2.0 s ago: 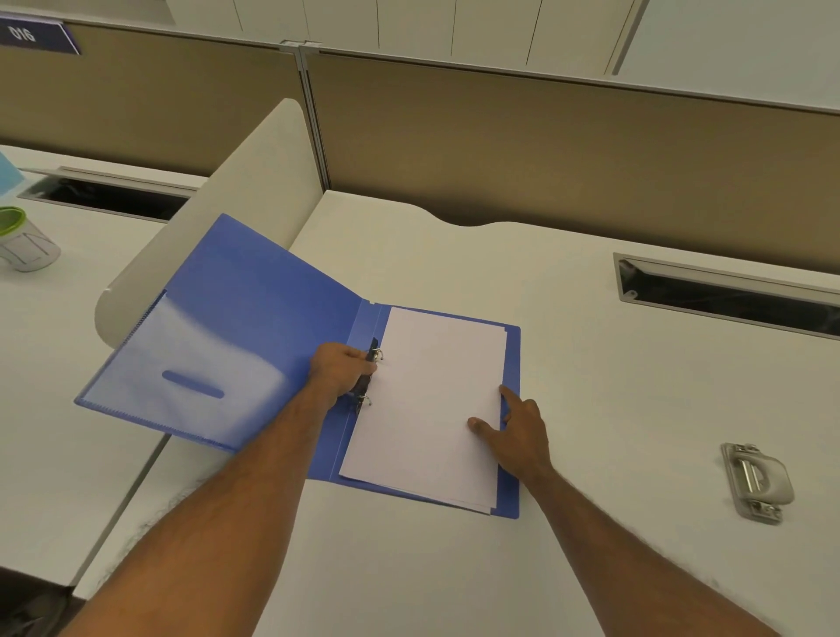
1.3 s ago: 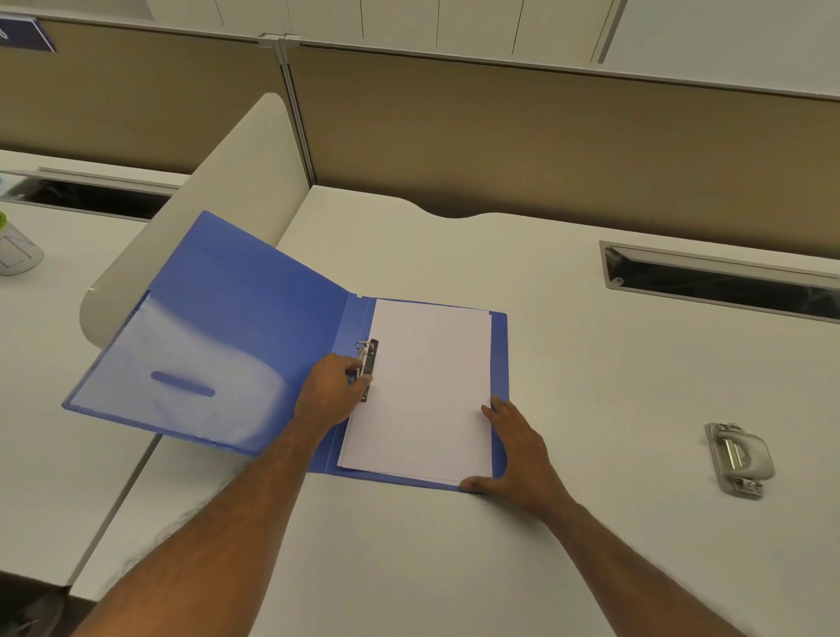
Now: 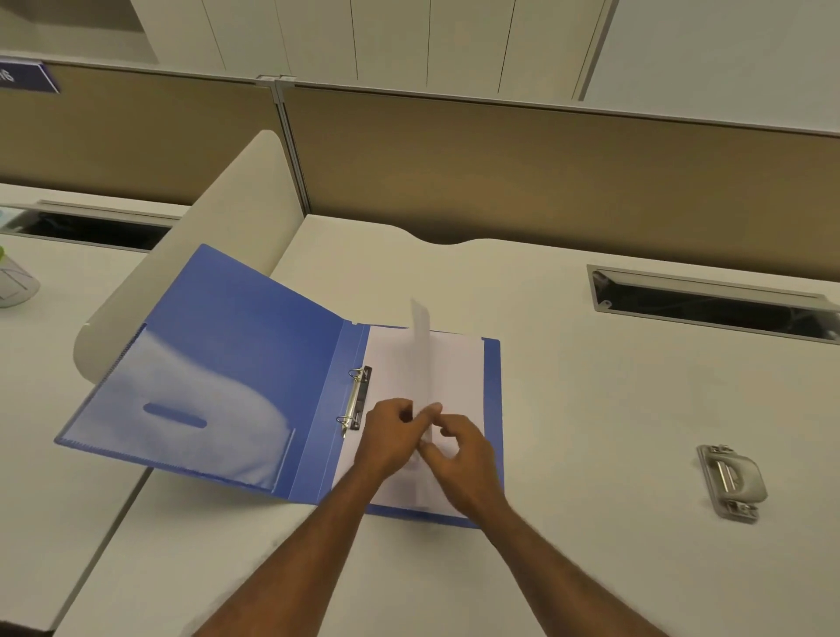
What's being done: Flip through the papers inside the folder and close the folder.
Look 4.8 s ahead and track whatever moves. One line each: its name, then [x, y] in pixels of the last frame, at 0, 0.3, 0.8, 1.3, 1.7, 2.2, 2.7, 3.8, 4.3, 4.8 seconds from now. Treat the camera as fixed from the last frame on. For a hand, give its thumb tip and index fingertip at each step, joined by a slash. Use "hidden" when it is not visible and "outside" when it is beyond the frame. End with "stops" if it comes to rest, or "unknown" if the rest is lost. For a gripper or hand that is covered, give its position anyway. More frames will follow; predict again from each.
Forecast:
stack of white punched papers: [413, 414] [396, 411] [365, 407] [361, 408] [365, 407] stops
left hand: [436, 402]/[428, 423] [362, 388]/[351, 398] [260, 380]/[238, 370] [297, 385]/[303, 356] [464, 409]/[453, 429] [448, 399]/[436, 409] [266, 368]/[254, 369] [460, 415]/[454, 427] [456, 406]/[447, 415] [419, 400]/[404, 386]
right hand: [417, 434]/[423, 419] [449, 445]/[484, 442] [434, 453]/[491, 442] [445, 451]/[484, 436] [445, 443]/[452, 420] [446, 428]/[453, 417] [465, 447]/[482, 427] [475, 430]/[464, 418] [467, 421]/[462, 414] [464, 436]/[474, 424]

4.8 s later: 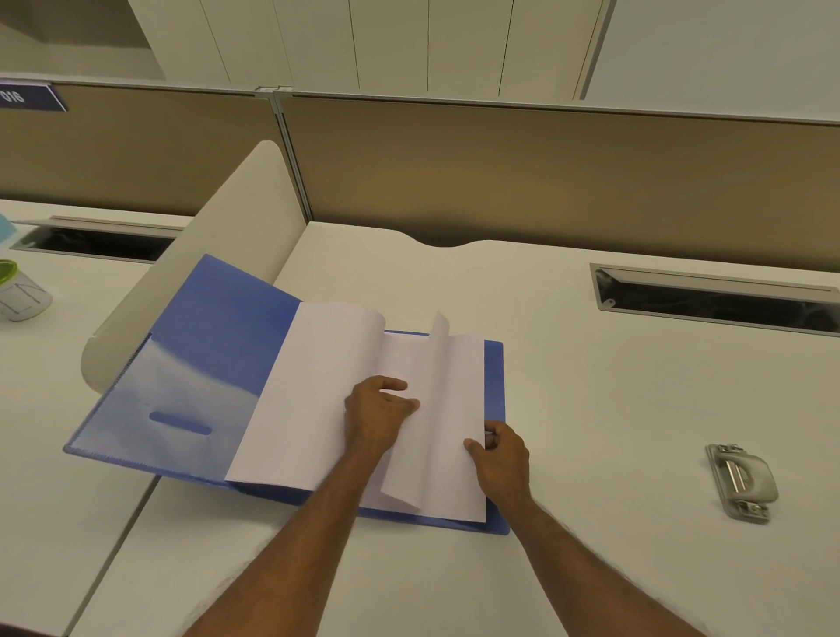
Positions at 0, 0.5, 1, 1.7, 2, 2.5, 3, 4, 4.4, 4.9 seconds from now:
stack of white punched papers: [370, 415] [369, 413] [366, 413] [356, 412] [342, 404] [319, 401] [326, 399] [426, 422] stops
left hand: [420, 404]/[404, 391] [276, 378]/[265, 364] [371, 383]/[368, 377] [427, 403]/[420, 415] [336, 376]/[333, 365] [330, 405]/[268, 385] [346, 403]/[291, 365] [411, 430]/[385, 399] [396, 431]/[359, 398] [221, 387]/[163, 361]
right hand: [467, 440]/[476, 427] [468, 438]/[478, 436] [477, 431]/[481, 412] [479, 437]/[470, 429] [466, 443]/[468, 427] [455, 450]/[462, 435] [458, 445]/[464, 433] [480, 429]/[478, 395] [474, 437]/[489, 413] [464, 461]/[493, 416]

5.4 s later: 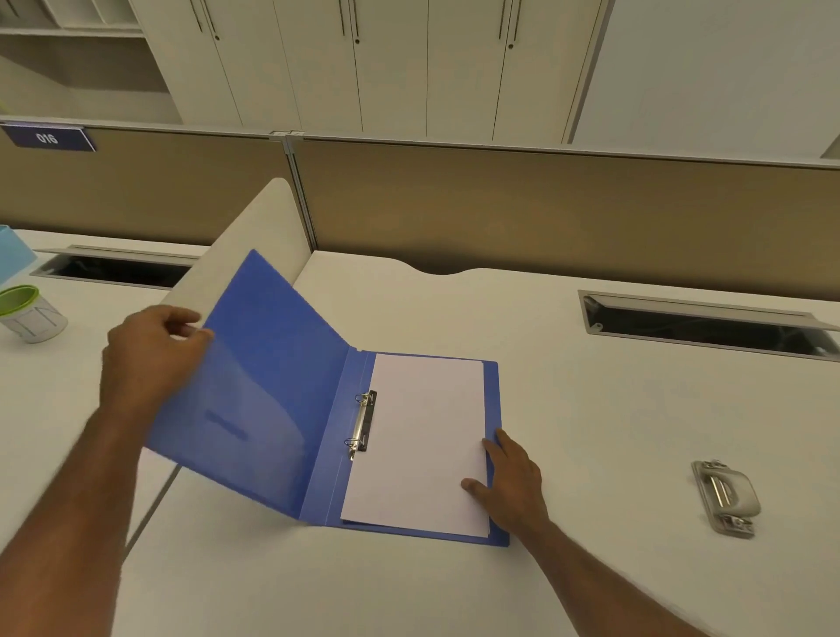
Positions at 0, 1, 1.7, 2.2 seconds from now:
blue ring binder: [339, 427] [423, 433] [422, 443] [424, 436]
left hand: [205, 329]/[189, 317] [473, 472]/[454, 411] [465, 494]/[448, 444] [473, 478]/[455, 433]
right hand: [463, 475]/[488, 435] [492, 472]/[505, 434] [484, 508]/[493, 462] [525, 484]/[532, 455]

